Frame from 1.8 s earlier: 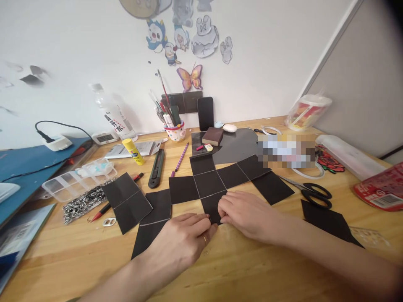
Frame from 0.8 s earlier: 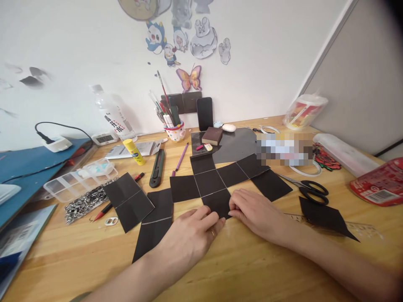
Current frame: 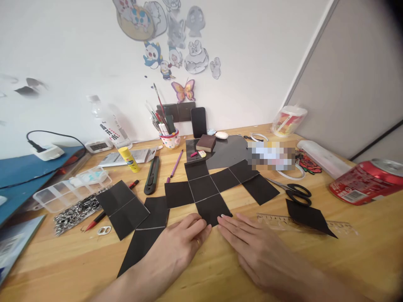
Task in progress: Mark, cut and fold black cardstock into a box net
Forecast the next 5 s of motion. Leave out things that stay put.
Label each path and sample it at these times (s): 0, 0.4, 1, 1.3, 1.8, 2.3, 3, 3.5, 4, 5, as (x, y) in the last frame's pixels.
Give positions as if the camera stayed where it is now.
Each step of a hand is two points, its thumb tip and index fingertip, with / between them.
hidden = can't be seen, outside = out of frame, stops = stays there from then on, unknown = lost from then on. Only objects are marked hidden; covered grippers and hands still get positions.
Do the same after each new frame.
black cardstock box net: (207, 189) (205, 188) (210, 192) (219, 205) (223, 203) (226, 203) (216, 200) (208, 200) (203, 189) (209, 201)
left hand: (208, 232)/(208, 238) (177, 228)/(188, 241) (173, 196)/(190, 193) (195, 219)/(214, 215) (204, 213)/(206, 211) (208, 218)/(212, 218) (204, 198)/(204, 193) (207, 200)/(209, 194) (200, 203)/(202, 200) (207, 223)/(206, 215)
right hand: (238, 245)/(218, 227) (254, 214)/(243, 200) (248, 162)/(244, 148) (234, 173)/(225, 170) (237, 171)/(230, 168) (242, 166)/(242, 177) (238, 187)/(226, 183) (228, 218)/(206, 198) (224, 206)/(219, 183) (226, 205)/(227, 206)

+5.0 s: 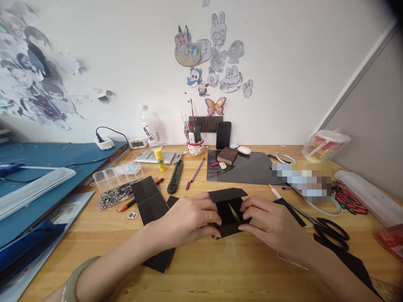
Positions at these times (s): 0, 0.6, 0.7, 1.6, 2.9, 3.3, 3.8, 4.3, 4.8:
black cardstock box net: (227, 213) (229, 208) (229, 208) (227, 207) (225, 201) (225, 203) stops
left hand: (223, 234)/(222, 226) (221, 230)/(222, 228) (219, 228)/(222, 226) (217, 219)/(211, 196) (226, 217)/(215, 186) (226, 217)/(214, 186) (229, 220)/(215, 188) (231, 220)/(214, 188) (233, 223)/(214, 189)
right hand: (243, 222)/(244, 224) (252, 204)/(246, 183) (247, 204)/(238, 189) (246, 207)/(238, 205) (238, 203)/(240, 194) (237, 204)/(238, 201) (238, 203)/(247, 211) (238, 210)/(231, 199) (239, 209)/(232, 208)

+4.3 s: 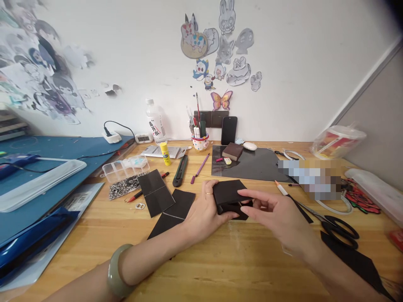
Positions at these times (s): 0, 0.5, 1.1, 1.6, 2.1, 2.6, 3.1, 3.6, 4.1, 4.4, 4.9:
black cardstock box net: (231, 199) (230, 200) (229, 201) (233, 202) (232, 204) (229, 205) (230, 206) (233, 197) (245, 191) (244, 194) (243, 195)
left hand: (236, 213)/(220, 182) (238, 216)/(219, 183) (237, 217)/(220, 184) (235, 218)/(219, 183) (235, 222)/(222, 182) (233, 227)/(224, 184) (232, 228)/(226, 184) (235, 207)/(215, 173) (222, 205)/(226, 183) (228, 207)/(232, 191) (229, 203)/(220, 199)
right hand: (244, 204)/(237, 193) (245, 203)/(237, 202) (241, 203)/(237, 208) (239, 230)/(245, 178) (230, 227)/(248, 181) (232, 219)/(236, 197) (232, 220)/(236, 197) (245, 197)/(247, 186) (268, 189)/(246, 176) (266, 181)/(243, 181) (262, 181)/(244, 180)

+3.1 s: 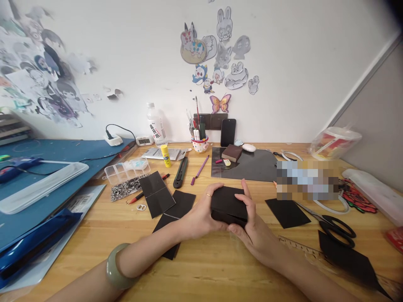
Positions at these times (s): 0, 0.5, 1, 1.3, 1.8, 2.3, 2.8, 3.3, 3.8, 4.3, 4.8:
black cardstock box net: (229, 206) (232, 197) (243, 191) (243, 194) (241, 195) (238, 200) (234, 203) (236, 225) (239, 208) (231, 201) (231, 197)
left hand: (231, 228)/(225, 185) (234, 207)/(215, 174) (221, 205)/(224, 184) (226, 207)/(230, 191) (228, 203)/(219, 200) (231, 198)/(226, 199) (229, 194)/(230, 196) (243, 217)/(243, 218) (233, 217)/(229, 170) (236, 211)/(222, 166) (234, 218)/(221, 181)
right hand: (231, 220)/(235, 197) (243, 197)/(245, 187) (265, 189)/(244, 177) (264, 182)/(242, 181) (260, 182)/(243, 181) (256, 185)/(236, 183) (249, 196)/(251, 181) (235, 228)/(234, 217) (252, 214)/(244, 201) (245, 209)/(239, 206) (250, 211)/(245, 211)

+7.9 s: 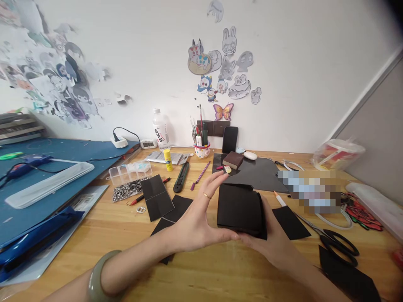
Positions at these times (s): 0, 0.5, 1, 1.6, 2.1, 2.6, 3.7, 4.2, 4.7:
black cardstock box net: (241, 210) (235, 215) (233, 270) (241, 261) (227, 223) (225, 212) (222, 214) (219, 212) (225, 217)
left hand: (240, 241)/(228, 176) (236, 228)/(239, 204) (221, 234)/(232, 227) (224, 233)/(220, 228) (230, 216)/(223, 217) (213, 216)/(217, 217) (224, 229)/(229, 229) (226, 232)/(228, 229) (228, 227)/(232, 212)
right hand: (236, 229)/(244, 192) (237, 233)/(243, 190) (255, 300)/(226, 212) (263, 274)/(229, 209) (231, 231)/(231, 208) (237, 227)/(237, 230) (234, 232)/(229, 233) (231, 232)/(231, 233) (236, 228)/(239, 232)

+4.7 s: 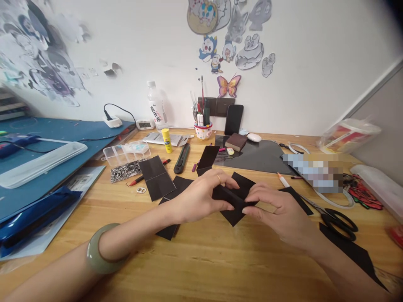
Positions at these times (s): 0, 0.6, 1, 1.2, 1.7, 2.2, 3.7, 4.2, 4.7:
black cardstock box net: (230, 197) (237, 206) (234, 203) (232, 205) (234, 204) (233, 205) (239, 210) stops
left hand: (234, 207)/(239, 192) (235, 200)/(243, 194) (236, 205)/(244, 199) (240, 210)/(245, 207) (238, 207)/(242, 209) (241, 213)/(245, 212) (247, 222)/(248, 212) (247, 217)/(248, 212) (246, 216)/(247, 207)
right hand: (243, 208)/(245, 211) (254, 209)/(254, 211) (248, 208)/(251, 210) (242, 211)/(245, 214) (241, 213)/(247, 213) (242, 212)/(246, 214) (252, 211)/(257, 215) (253, 210)/(258, 214) (257, 209)/(259, 210)

